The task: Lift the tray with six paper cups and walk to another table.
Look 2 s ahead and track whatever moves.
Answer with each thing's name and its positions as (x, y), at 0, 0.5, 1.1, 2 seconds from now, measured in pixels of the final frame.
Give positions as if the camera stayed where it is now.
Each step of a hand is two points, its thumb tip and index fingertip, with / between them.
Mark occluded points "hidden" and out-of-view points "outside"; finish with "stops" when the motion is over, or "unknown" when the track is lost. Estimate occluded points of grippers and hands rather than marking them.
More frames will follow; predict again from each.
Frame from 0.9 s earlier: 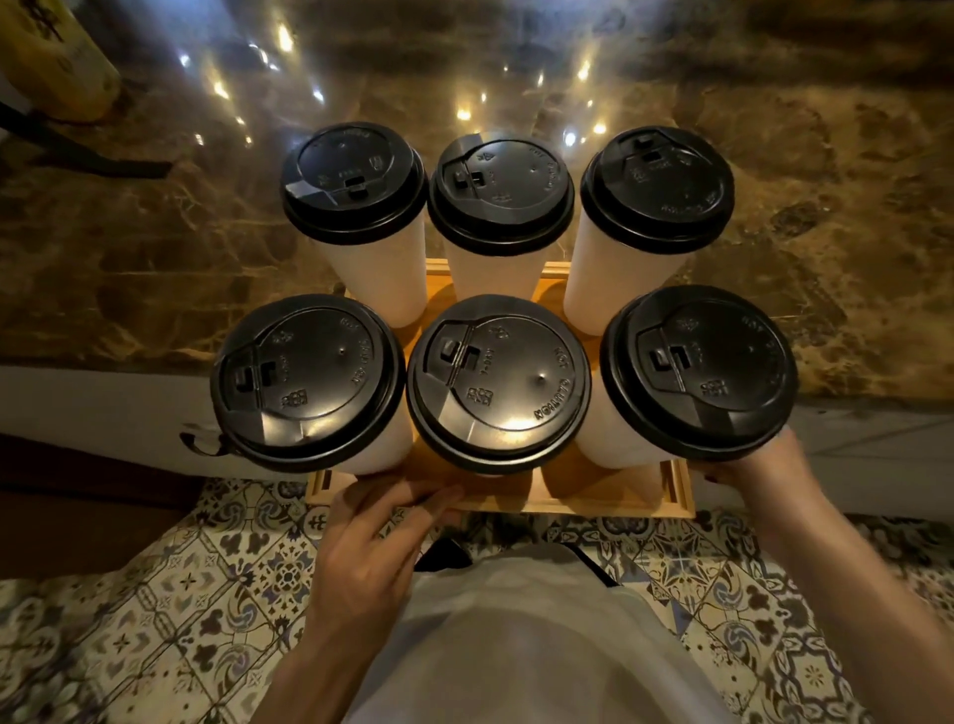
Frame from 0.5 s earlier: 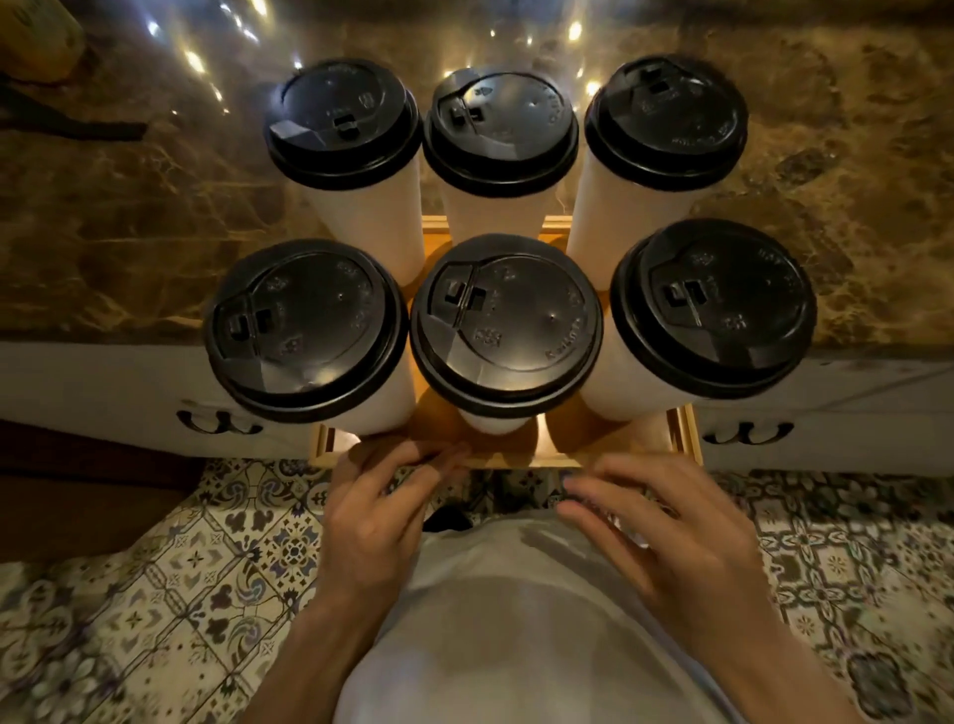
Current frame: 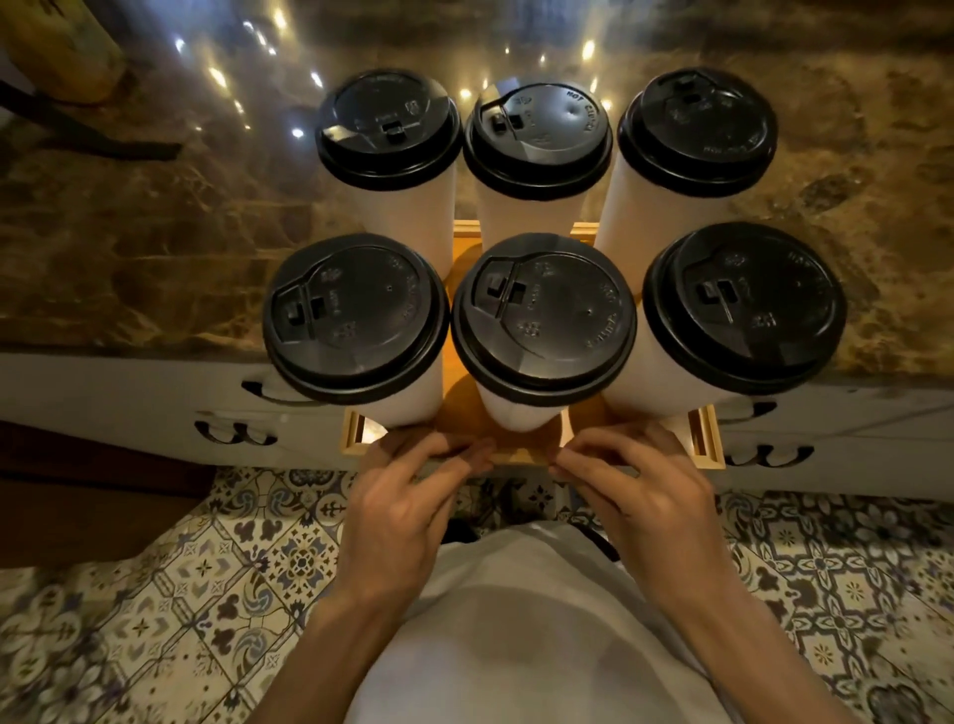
wooden tray with six lidded paper cups: (532, 343) (541, 265) (530, 191) (538, 163)
left hand: (454, 464)/(477, 437) (479, 389)/(491, 361) (481, 274)/(480, 276) (493, 246)/(489, 249)
right hand: (573, 486)/(562, 452) (580, 376)/(574, 353) (554, 289)/(547, 277) (554, 264)/(548, 247)

